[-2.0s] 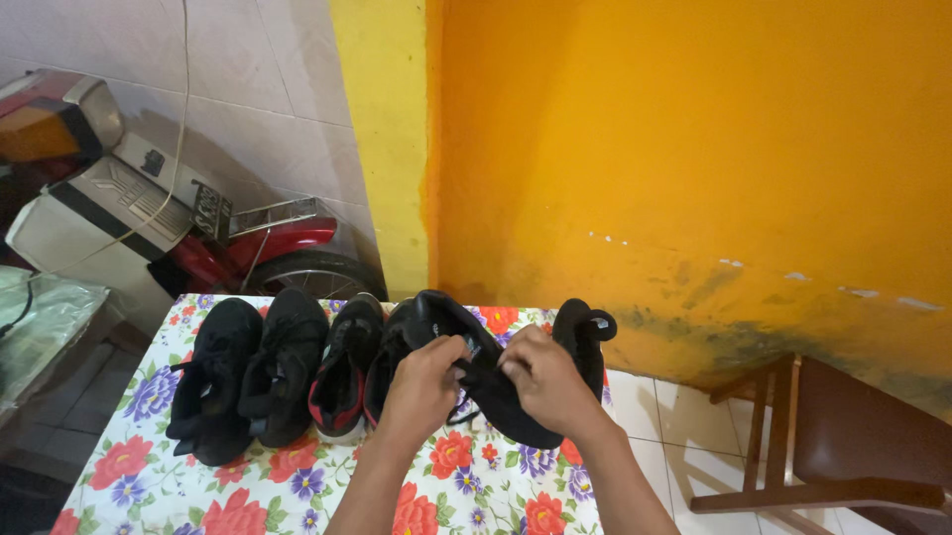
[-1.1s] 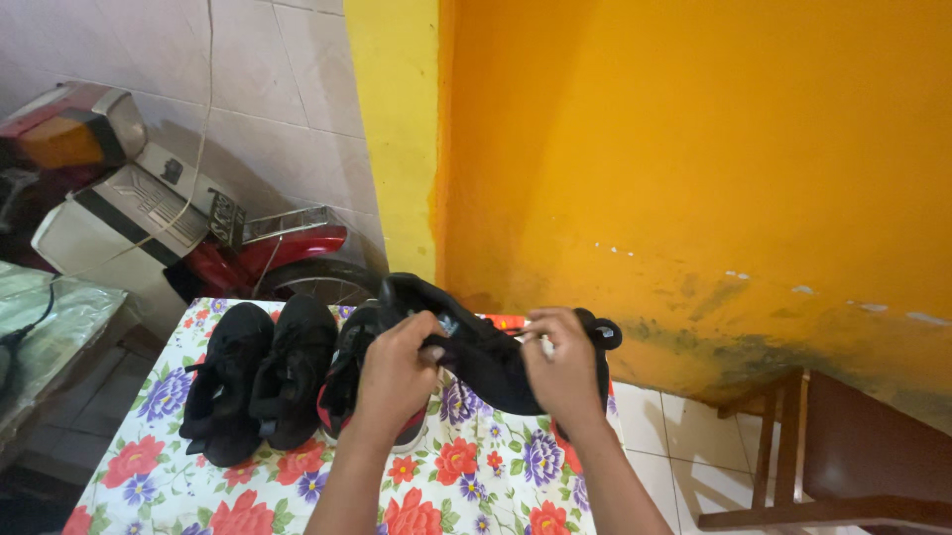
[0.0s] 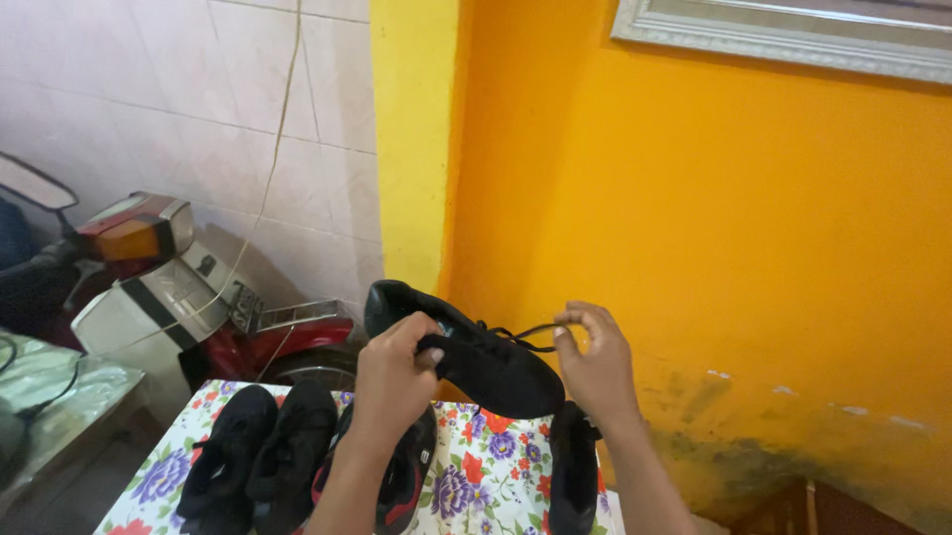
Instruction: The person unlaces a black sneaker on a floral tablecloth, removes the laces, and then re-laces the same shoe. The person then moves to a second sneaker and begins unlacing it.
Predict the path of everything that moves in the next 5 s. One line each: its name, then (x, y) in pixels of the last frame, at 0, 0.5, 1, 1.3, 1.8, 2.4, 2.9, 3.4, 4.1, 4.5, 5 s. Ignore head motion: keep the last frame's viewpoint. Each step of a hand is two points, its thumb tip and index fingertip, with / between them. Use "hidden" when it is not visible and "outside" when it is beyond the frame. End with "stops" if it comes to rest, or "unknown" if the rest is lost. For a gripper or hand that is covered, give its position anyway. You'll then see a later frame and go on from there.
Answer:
black sneaker: (466, 354) (467, 371) (476, 384) (477, 395) (462, 382) (480, 430) (485, 392) (487, 382) (485, 373) (478, 370) (489, 376)
black shoelace: (524, 337) (501, 358) (498, 372) (512, 376) (493, 380) (486, 381) (506, 360) (487, 354) (488, 349) (526, 361) (501, 349)
left hand: (433, 351)/(433, 332) (442, 371)/(442, 355) (448, 388)/(450, 371) (446, 398)/(448, 381) (460, 400)/(464, 394) (473, 406)/(460, 377) (463, 385)/(458, 366) (474, 387)/(468, 358) (469, 382)/(464, 349) (456, 376)/(450, 347) (469, 386)/(465, 352)
right hand: (560, 327)/(560, 321) (516, 350)/(521, 350) (500, 384)/(506, 376) (528, 366)/(531, 362) (497, 387)/(496, 402) (495, 385)/(503, 390) (526, 366)/(531, 373) (493, 373)/(498, 368) (491, 372)/(498, 364) (567, 358)/(565, 369) (513, 366)/(517, 373)

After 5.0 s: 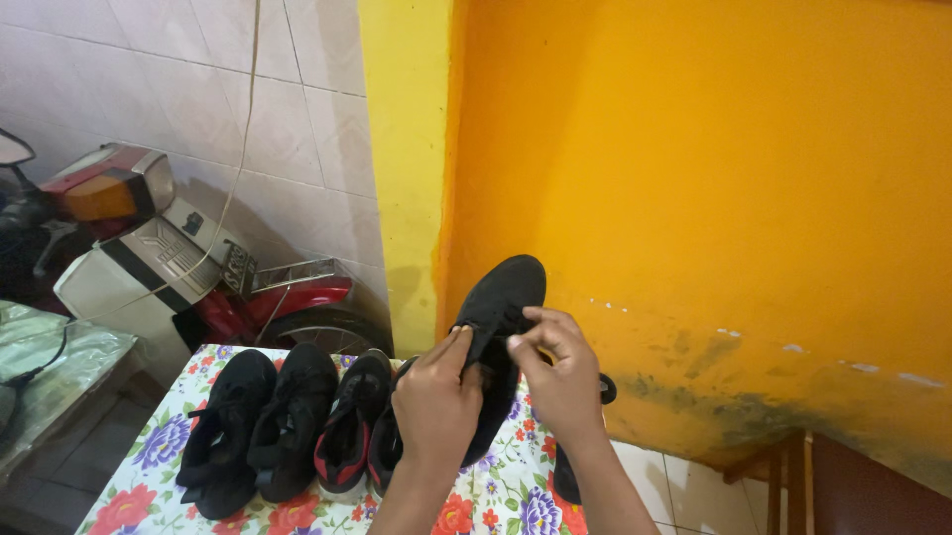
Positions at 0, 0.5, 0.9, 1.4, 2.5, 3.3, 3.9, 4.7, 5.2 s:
black sneaker: (491, 357) (490, 351) (502, 359) (498, 357) (495, 336) (483, 363) (486, 368) (477, 370) (470, 368)
black shoelace: (504, 327) (505, 326) (521, 337) (532, 374) (513, 327) (493, 375) (486, 404) (503, 369) (488, 364)
left hand: (470, 367)/(465, 330) (469, 362)/(466, 325) (483, 369)/(483, 332) (466, 357)/(470, 322) (470, 354)/(465, 334) (450, 374)/(465, 358) (449, 380)/(472, 363) (438, 377)/(458, 361) (432, 376)/(447, 359)
right hand: (517, 345)/(521, 352) (505, 355)/(513, 342) (523, 355)/(531, 361) (571, 346)/(568, 346) (569, 336)/(560, 328) (512, 384)/(507, 377) (512, 390)/(500, 379) (517, 372)/(519, 372) (497, 382)/(498, 371)

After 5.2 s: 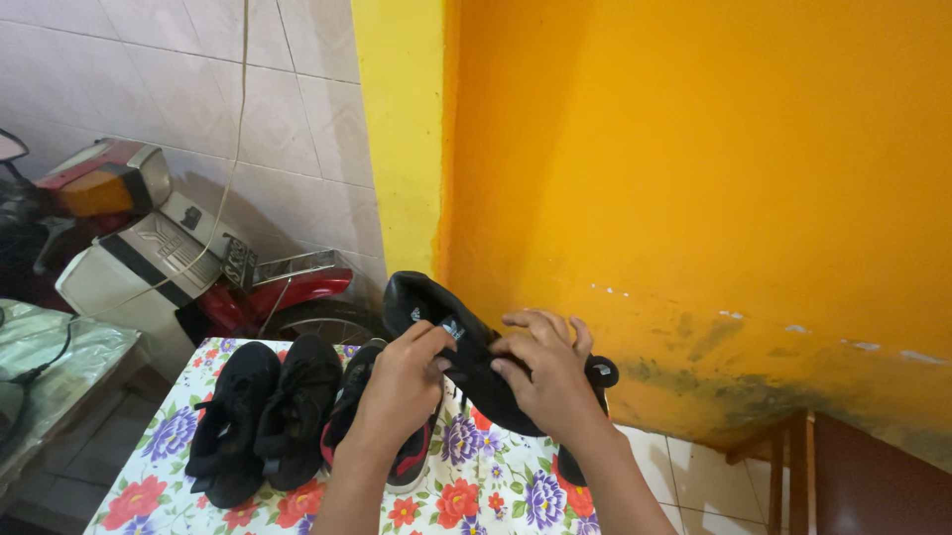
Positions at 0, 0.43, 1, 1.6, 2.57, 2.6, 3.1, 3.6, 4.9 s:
black sneaker: (472, 355) (474, 356) (474, 360) (478, 345) (501, 393) (505, 387) (501, 375) (478, 348) (485, 349)
black shoelace: (489, 351) (528, 347) (498, 357) (508, 339) (513, 342) (515, 338) (504, 329) (528, 322) (497, 316)
left hand: (434, 364)/(448, 346) (432, 367)/(446, 350) (434, 367)/(453, 350) (461, 357)/(465, 343) (476, 367)/(467, 367) (474, 366)/(465, 367) (481, 368)/(481, 344) (447, 340)/(442, 327) (460, 346)/(456, 323)
right hand: (499, 368)/(500, 357) (580, 333)/(582, 332) (510, 368)/(513, 367) (523, 354)/(523, 347) (537, 350)/(542, 350) (543, 348)/(546, 347) (509, 350)/(520, 339) (559, 327)/(564, 333) (512, 325)/(518, 326)

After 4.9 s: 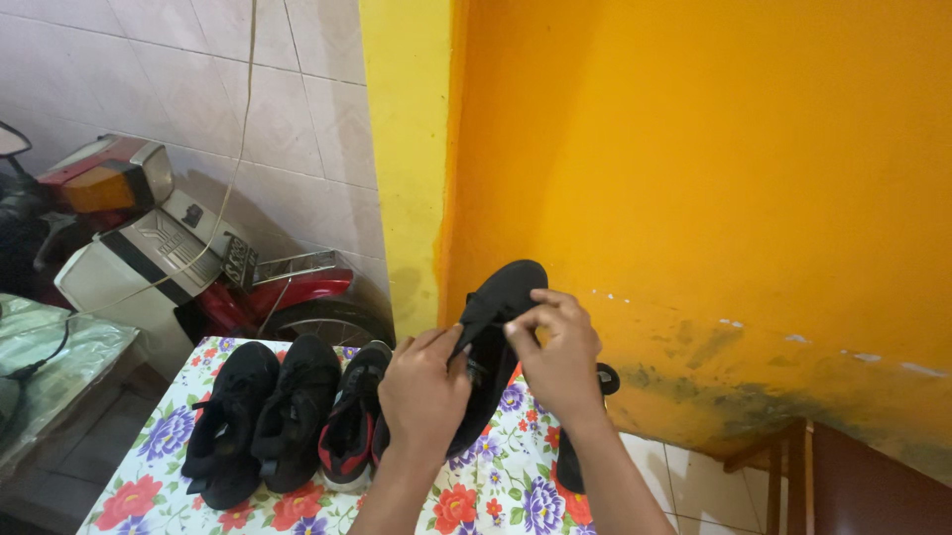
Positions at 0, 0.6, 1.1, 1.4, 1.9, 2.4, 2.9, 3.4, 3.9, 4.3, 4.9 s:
black shoelace: (498, 320) (504, 322) (511, 316) (511, 328) (518, 378) (512, 390) (501, 386) (502, 375) (497, 374) (533, 346) (499, 352)
left hand: (461, 349)/(457, 327) (469, 363)/(470, 331) (464, 355)/(465, 326) (472, 365)/(476, 331) (459, 355)/(462, 326) (466, 344)/(458, 319) (457, 359)/(462, 343) (448, 372)/(468, 357) (451, 360)/(471, 346) (437, 351)/(449, 337) (432, 347)/(446, 334)
right hand: (513, 329)/(519, 330) (509, 337)/(516, 338) (525, 328)/(531, 331) (515, 342)/(525, 346) (562, 324)/(580, 311) (574, 326)/(564, 330) (554, 336)/(573, 332) (517, 388)/(517, 386) (521, 374)/(512, 361) (562, 329)/(569, 329) (516, 352)/(515, 349)

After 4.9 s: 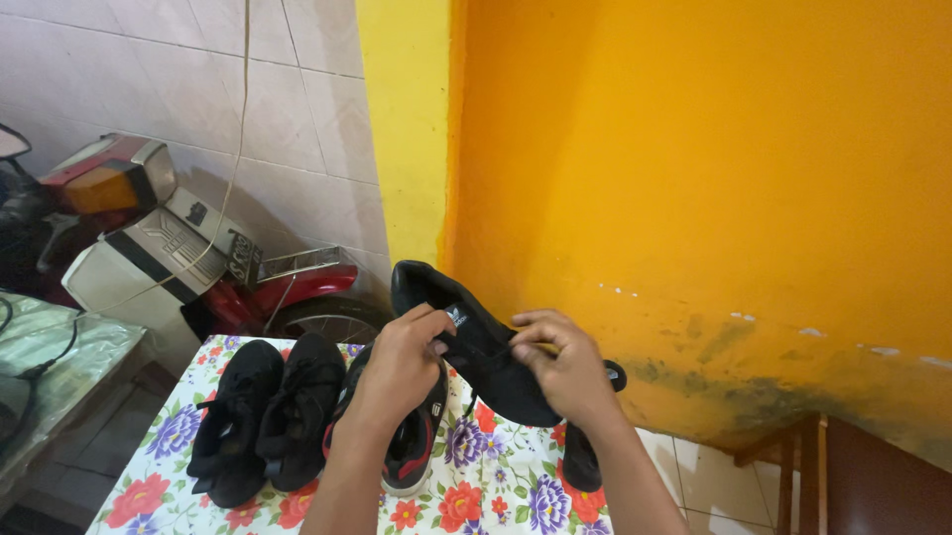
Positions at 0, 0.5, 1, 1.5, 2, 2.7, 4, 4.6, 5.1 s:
black sneaker: (478, 346) (480, 352) (479, 351) (483, 357) (479, 355) (482, 359) (495, 405) (499, 388) (489, 383)
black shoelace: (503, 349) (491, 362) (530, 344) (512, 355) (535, 348) (527, 332) (519, 341) (499, 335) (524, 338)
left hand: (434, 345)/(448, 332) (441, 350)/(456, 335) (434, 354)/(450, 339) (440, 355)/(456, 339) (434, 355)/(450, 339) (434, 357)/(452, 340) (483, 386)/(477, 350) (483, 374)/(479, 347) (468, 365)/(467, 343)
right hand: (519, 350)/(519, 346) (505, 374)/(487, 350) (568, 331)/(571, 326) (529, 338)/(528, 338) (581, 322)/(579, 324) (544, 337)/(552, 336) (536, 346)/(535, 348) (512, 358)/(524, 336) (566, 334)/(573, 336)

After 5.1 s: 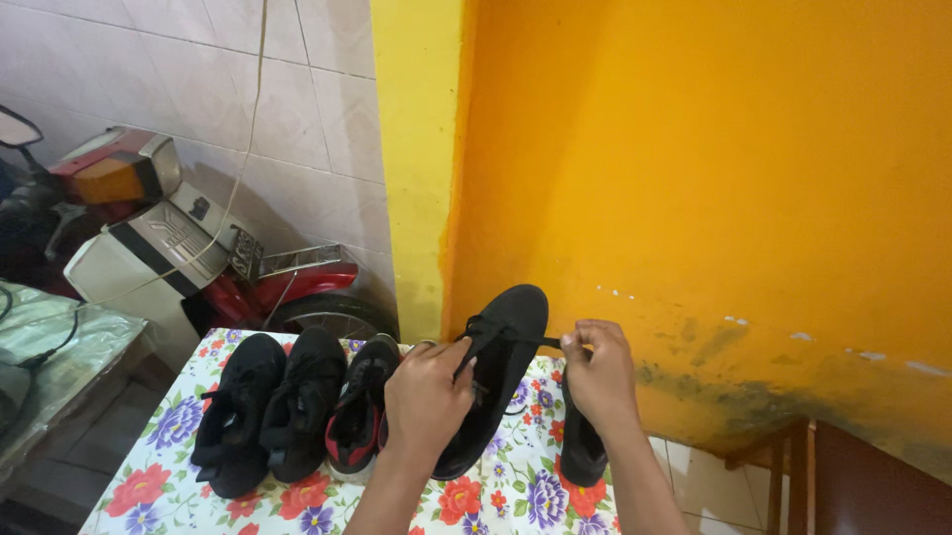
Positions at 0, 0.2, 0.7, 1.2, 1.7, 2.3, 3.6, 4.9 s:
black sneaker: (489, 380) (499, 384) (480, 372) (481, 371) (454, 350) (476, 360) stops
black shoelace: (524, 337) (500, 332) (529, 332) (493, 321) (505, 322) (499, 315) (536, 361) (545, 354)
left hand: (470, 363)/(468, 341) (479, 370)/(479, 345) (458, 354)/(455, 333) (462, 354)/(464, 329) (437, 332)/(433, 309) (460, 343)/(463, 320) stops
right hand: (565, 335)/(572, 336) (524, 350)/(531, 338) (572, 336)/(576, 337) (505, 332)/(512, 336) (531, 325)/(536, 301) (520, 330)/(519, 326) (547, 321)/(549, 310) (560, 317)/(554, 312)

